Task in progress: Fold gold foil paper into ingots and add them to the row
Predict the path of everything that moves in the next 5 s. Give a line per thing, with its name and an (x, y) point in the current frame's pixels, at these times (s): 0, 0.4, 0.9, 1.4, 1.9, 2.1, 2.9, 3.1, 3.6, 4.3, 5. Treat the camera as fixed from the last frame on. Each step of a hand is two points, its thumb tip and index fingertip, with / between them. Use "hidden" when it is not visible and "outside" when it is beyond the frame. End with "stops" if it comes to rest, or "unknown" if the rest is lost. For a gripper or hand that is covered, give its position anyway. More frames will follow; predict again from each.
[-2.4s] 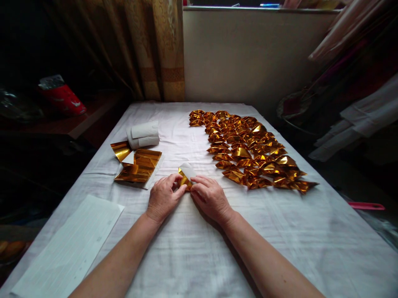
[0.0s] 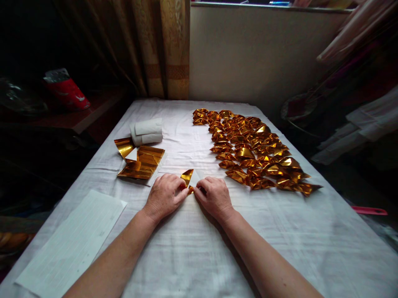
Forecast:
left hand: (188, 189)/(184, 191) (187, 191)/(183, 190) (186, 192)/(183, 190) (181, 188)/(182, 188) (178, 186)/(180, 188) (181, 188)/(182, 188) (185, 191)/(183, 189) (185, 191)/(183, 189) (185, 190)/(190, 182) (188, 190)/(191, 185) (185, 191)/(190, 184)
right hand: (195, 187)/(198, 191) (193, 188)/(198, 191) (201, 184)/(198, 184) (209, 181)/(205, 177) (209, 186)/(203, 180) (210, 189)/(201, 181) (203, 186)/(199, 181) (201, 184)/(200, 181) (195, 192)/(189, 191) (196, 194)/(190, 190) (200, 188)/(194, 184)

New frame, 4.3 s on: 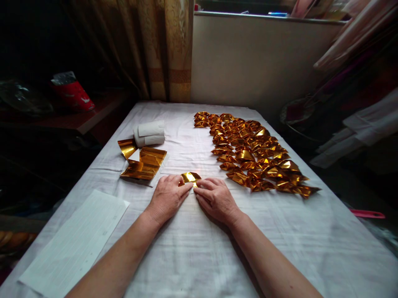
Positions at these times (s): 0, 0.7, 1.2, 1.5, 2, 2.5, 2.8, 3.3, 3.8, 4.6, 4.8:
left hand: (190, 191)/(193, 186) (187, 192)/(192, 185) (180, 189)/(181, 185) (179, 185)/(180, 182) (182, 191)/(184, 188) (182, 187)/(183, 186) (181, 187)/(182, 186) (179, 182)/(180, 180) stops
right hand: (198, 195)/(192, 191) (202, 189)/(196, 185) (198, 191)/(193, 186) (196, 191)/(194, 187) (194, 194)/(195, 187) (193, 188)/(193, 186) (196, 186)/(194, 185) (195, 178)/(197, 183) (194, 176)/(197, 180) (185, 193)/(187, 176) (188, 193)/(192, 176)

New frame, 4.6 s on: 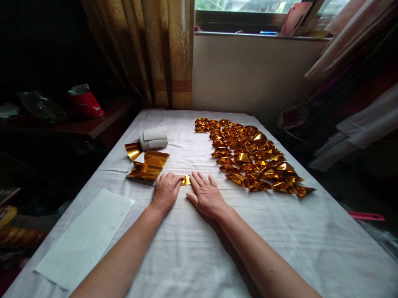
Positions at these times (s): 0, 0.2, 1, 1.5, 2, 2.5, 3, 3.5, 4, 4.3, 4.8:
left hand: (180, 182)/(182, 180) (179, 182)/(183, 179) (181, 191)/(185, 178) (188, 192)/(189, 178) (184, 193)/(184, 180) (182, 193)/(184, 180) (187, 191)/(189, 178) (188, 191)/(188, 178) (188, 188)/(188, 177) (188, 189)/(188, 178) (186, 186)/(187, 179)
right hand: (186, 193)/(188, 177) (189, 192)/(193, 177) (189, 192)/(194, 177) (189, 191)/(194, 176) (192, 192)/(199, 177) (193, 191)/(194, 177) (193, 191)/(196, 177) (193, 191)/(196, 177) (192, 190)/(195, 176) (199, 192)/(200, 179) (201, 187)/(199, 182)

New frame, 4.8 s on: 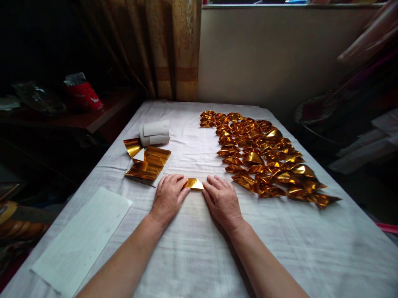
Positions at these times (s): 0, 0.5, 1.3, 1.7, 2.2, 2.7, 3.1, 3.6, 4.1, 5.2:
left hand: (188, 188)/(188, 181) (188, 187)/(188, 181) (186, 187)/(186, 183) (184, 185)/(181, 187) stops
right hand: (204, 190)/(201, 184) (203, 189)/(200, 185) (205, 188)/(200, 186) (206, 188)/(201, 186) (205, 187)/(202, 188) (205, 188)/(201, 189) (204, 189)/(200, 191) (203, 191)/(199, 192) stops

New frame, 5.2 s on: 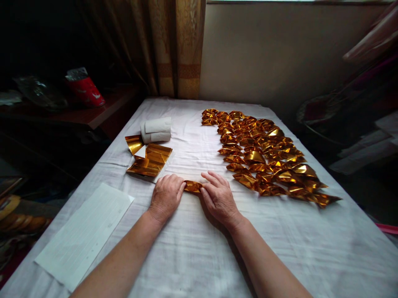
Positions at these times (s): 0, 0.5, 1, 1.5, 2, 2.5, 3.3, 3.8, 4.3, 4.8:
gold foil paper ingot: (192, 187) (192, 187) (192, 187) (191, 186) (193, 186) (194, 185) (198, 152) (206, 127) stops
left hand: (184, 183)/(182, 186) (184, 183)/(182, 185) (184, 182)/(182, 185) (183, 181)/(181, 185) (185, 183)/(182, 185) (185, 186)/(182, 188) (180, 177)/(181, 174) (175, 174)/(179, 174) stops
right hand: (203, 188)/(200, 190) (202, 189)/(198, 191) (201, 189)/(198, 191) (203, 189)/(200, 190) (205, 187)/(204, 185) (206, 188)/(205, 189) (210, 154)/(211, 157) (215, 126)/(216, 129) (217, 125)/(215, 125) (193, 139)/(189, 131)

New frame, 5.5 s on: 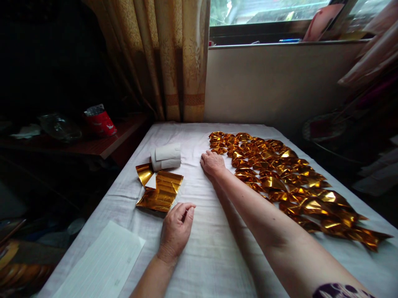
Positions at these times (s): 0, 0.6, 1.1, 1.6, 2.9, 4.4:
gold foil sheet with white back: (165, 190) (165, 190) (165, 190) (167, 189) (202, 194) (212, 209)
left hand: (191, 208)/(195, 209) (189, 207)/(193, 212) (184, 208)/(186, 225) (185, 212)/(186, 224) (173, 204)/(177, 195) (205, 222)/(209, 207)
right hand: (201, 159)/(203, 159) (197, 171)/(192, 166) (183, 189)/(178, 183) (193, 188)/(187, 177) (223, 200)/(215, 200) (223, 197)/(220, 194)

